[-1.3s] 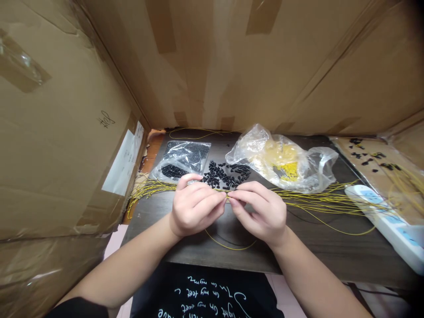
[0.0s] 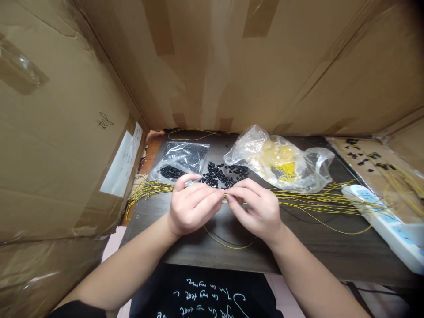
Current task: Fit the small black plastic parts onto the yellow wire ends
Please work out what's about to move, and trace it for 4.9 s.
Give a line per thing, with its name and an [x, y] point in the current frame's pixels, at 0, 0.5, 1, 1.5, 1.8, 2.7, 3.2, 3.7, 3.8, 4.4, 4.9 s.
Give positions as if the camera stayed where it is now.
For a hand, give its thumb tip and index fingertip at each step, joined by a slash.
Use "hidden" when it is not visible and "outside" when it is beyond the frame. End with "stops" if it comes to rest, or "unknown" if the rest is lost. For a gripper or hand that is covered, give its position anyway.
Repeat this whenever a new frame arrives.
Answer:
small black plastic part: [225, 193] hidden hidden hidden hidden hidden hidden [224, 185] [223, 184] [222, 186] [224, 184]
left hand: [219, 195]/[225, 195] [218, 193]/[225, 191] [223, 190]/[223, 196] [220, 189]/[220, 193] [222, 191]/[221, 195] [222, 193]/[221, 195] [222, 193]/[222, 194] [219, 187]/[220, 189] [219, 187]/[220, 189] stops
right hand: [229, 197]/[223, 194] [228, 191]/[226, 196] [228, 192]/[226, 195] [227, 193]/[225, 194] [228, 192]/[224, 192] [228, 194]/[225, 197] [228, 193]/[225, 196] [228, 185]/[223, 179] [226, 187]/[223, 181] [224, 190]/[222, 182] [231, 189]/[223, 180]

